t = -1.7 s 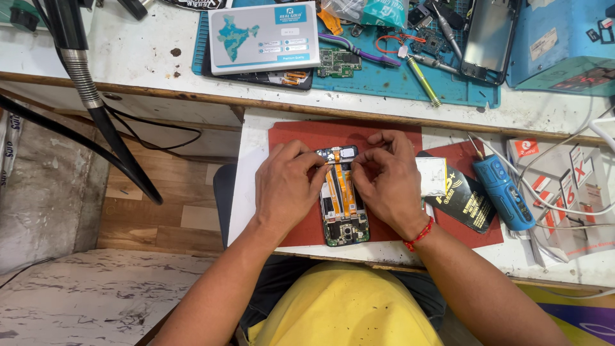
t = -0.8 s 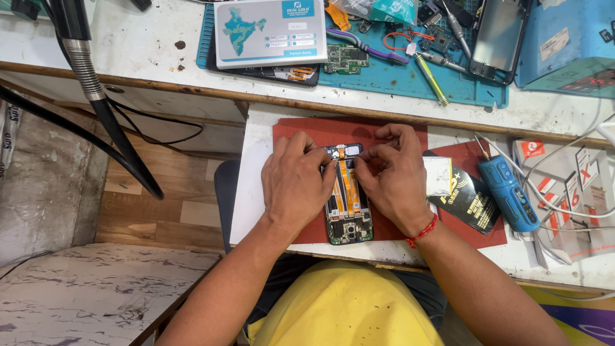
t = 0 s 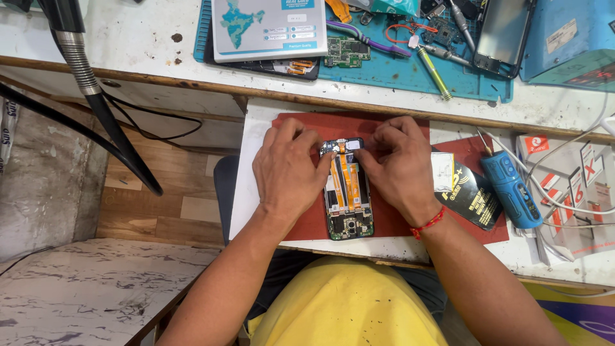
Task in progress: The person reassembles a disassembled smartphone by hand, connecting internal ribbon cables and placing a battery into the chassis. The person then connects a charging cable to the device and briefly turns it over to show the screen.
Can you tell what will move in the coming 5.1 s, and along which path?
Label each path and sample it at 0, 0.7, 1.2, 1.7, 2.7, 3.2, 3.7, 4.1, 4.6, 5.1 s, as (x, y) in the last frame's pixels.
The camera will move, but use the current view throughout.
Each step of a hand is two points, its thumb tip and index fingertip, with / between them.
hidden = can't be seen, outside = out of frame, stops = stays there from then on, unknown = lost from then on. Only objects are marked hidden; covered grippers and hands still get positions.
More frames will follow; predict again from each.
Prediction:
opened smartphone: (347, 189) (345, 189) (345, 188) (343, 187) (345, 184) (339, 182) (319, 169) (326, 171) (325, 171) (310, 174)
white phone battery with yellow edges: (440, 172) (440, 172) (440, 172) (434, 172) (422, 172) (451, 157) (387, 156) (400, 157) (402, 165) (352, 196)
left hand: (332, 157)/(319, 154) (328, 154)/(323, 141) (318, 152)/(321, 151) (326, 156)/(320, 139) (381, 238)/(342, 195) (327, 236)/(333, 188) (344, 222)/(331, 172) (353, 237)/(336, 167) (349, 259)/(338, 174) (348, 215)/(335, 178)
right hand: (361, 151)/(370, 145) (344, 154)/(342, 129) (358, 148)/(348, 134) (360, 151)/(352, 132) (427, 193)/(418, 151) (452, 170)/(452, 147) (397, 146)/(389, 129) (393, 162)/(399, 127) (387, 188)/(400, 132) (370, 213)/(363, 187)

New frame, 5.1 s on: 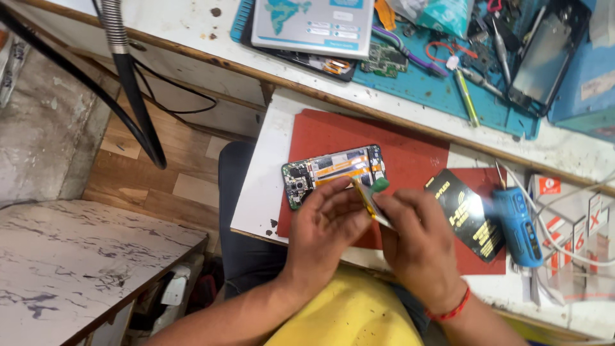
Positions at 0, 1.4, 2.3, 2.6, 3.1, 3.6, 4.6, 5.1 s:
opened smartphone: (332, 174) (324, 177) (325, 173) (323, 176) (326, 180) (329, 187) (357, 250) (363, 255)
white phone battery with yellow edges: (373, 204) (335, 175) (332, 173) (331, 175) (337, 179) (340, 190) (357, 267) (361, 272)
left hand: (366, 222)/(355, 183) (324, 220)/(323, 198) (324, 208)/(321, 193) (327, 218)/(325, 200) (316, 251)/(309, 239) (306, 234)/(293, 215) (348, 249)/(349, 251) (354, 257)/(349, 260)
right hand: (383, 224)/(383, 196) (345, 168)/(341, 157) (358, 182)/(341, 170) (356, 182)/(342, 168) (355, 184)/(333, 149) (357, 196)/(351, 182) (384, 240)/(379, 214) (394, 235)/(387, 222)

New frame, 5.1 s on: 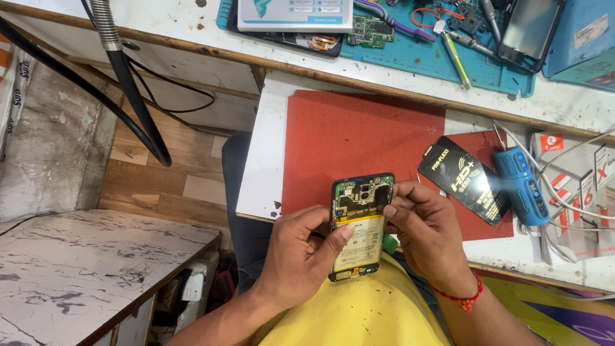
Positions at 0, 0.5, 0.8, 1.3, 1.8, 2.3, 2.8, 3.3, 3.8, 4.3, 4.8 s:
opened smartphone: (359, 227) (364, 230) (363, 236) (368, 234) (355, 178) (359, 169) (354, 166) (357, 171) (339, 163) (308, 165) (371, 150)
white phone battery with yellow edges: (358, 242) (363, 245) (362, 252) (366, 249) (363, 192) (368, 180) (365, 178) (368, 182) (346, 176) (313, 176) (374, 162)
black HD+ screen protector: (464, 180) (464, 180) (464, 180) (464, 180) (464, 180) (464, 180) (464, 180) (464, 180) (473, 181) (452, 183) (452, 183)
white charging cable: (580, 210) (580, 210) (580, 210) (580, 210) (580, 210) (580, 210) (580, 210) (580, 210) (580, 210) outside outside
left hand: (351, 229)/(348, 234) (355, 235)/(350, 238) (355, 240)/(351, 243) (358, 237)/(353, 240) (363, 202)/(365, 196) (371, 186)/(374, 179) (374, 191)/(375, 181) (377, 198)/(378, 189) (347, 183)/(345, 163) (316, 181)/(315, 148) (376, 166)/(374, 149)
right hand: (391, 207)/(383, 196) (388, 215)/(387, 204) (385, 223)/(384, 197) (377, 221)/(378, 181) (386, 209)/(373, 182) (424, 205)/(394, 186) (399, 211)/(393, 182) (413, 201)/(395, 189) (520, 212)/(529, 194) outside (581, 328)/(564, 333)

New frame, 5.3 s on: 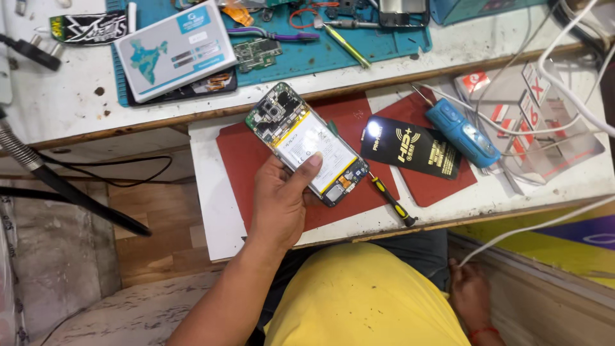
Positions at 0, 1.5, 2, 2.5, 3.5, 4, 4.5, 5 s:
opened smartphone: (307, 144) (283, 162) (270, 166) (268, 169) (266, 171) (271, 165) (297, 173) (302, 174)
white phone battery with yellow edges: (315, 154) (288, 160) (281, 165) (279, 169) (277, 172) (277, 165) (294, 168) (299, 169)
white charging cable: (538, 227) (470, 219) (476, 207) (472, 174) (464, 175) (454, 202) (469, 280) (471, 278)
left hand: (316, 157)/(317, 144) (309, 175)/(299, 147) (313, 178)/(298, 152) (314, 180)/(296, 157) (311, 178)/(293, 157) (304, 173)/(293, 148) (294, 181)/(307, 175) (303, 182)/(317, 178)
right hand: (456, 265)/(452, 260) (380, 195)/(392, 187) (382, 187)/(390, 178) (381, 183)/(382, 177) (371, 178)/(374, 173) (379, 194)/(379, 177) (355, 224)/(376, 211) (359, 220)/(374, 210)

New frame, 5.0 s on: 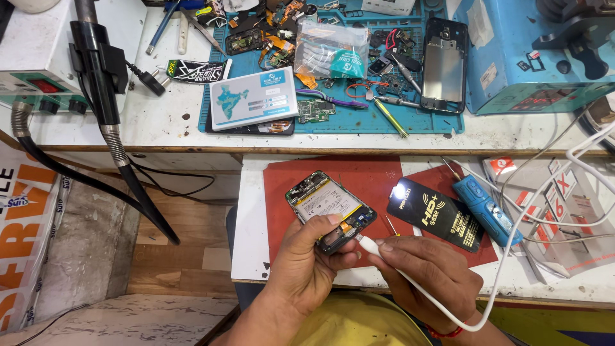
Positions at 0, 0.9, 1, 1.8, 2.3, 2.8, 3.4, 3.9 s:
opened smartphone: (331, 210) (314, 204) (309, 203) (306, 199) (330, 199) (327, 211) (333, 223) (330, 221)
white phone battery with yellow edges: (329, 207) (316, 203) (314, 203) (313, 200) (338, 202) (338, 212) (343, 222) (342, 218)
white charging cable: (469, 328) (460, 332) (460, 326) (453, 299) (457, 266) (452, 248) (472, 251) (469, 246)
left hand: (331, 216)/(342, 216) (336, 216)/(340, 205) (336, 216)/(339, 204) (336, 213)/(335, 198) (354, 214)/(354, 206) (314, 216)/(316, 210) (318, 249)/(294, 223) (290, 220)/(303, 209)
right hand: (374, 255)/(387, 245) (382, 247)/(389, 238) (382, 246)/(388, 237) (375, 240)/(382, 228) (384, 229)/(374, 217) (387, 243)/(388, 238) (380, 226)/(369, 221) (377, 224)/(369, 221)

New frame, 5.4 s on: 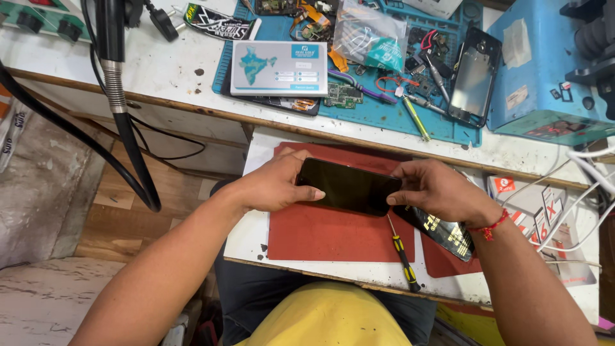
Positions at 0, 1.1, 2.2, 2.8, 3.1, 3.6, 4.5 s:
white charging cable: (562, 216) (546, 247) (538, 254) (543, 251) (547, 247) (542, 248) (542, 248)
left hand: (319, 197)/(315, 177) (322, 199)/(316, 182) (323, 208)/(317, 194) (323, 206)/(318, 195) (323, 194)/(319, 179) (322, 192)/(318, 168) (320, 193)/(315, 169)
right hand: (389, 201)/(389, 192) (391, 205)/(381, 189) (386, 208)/(381, 201) (386, 207)/(383, 199) (393, 193)/(394, 179) stops

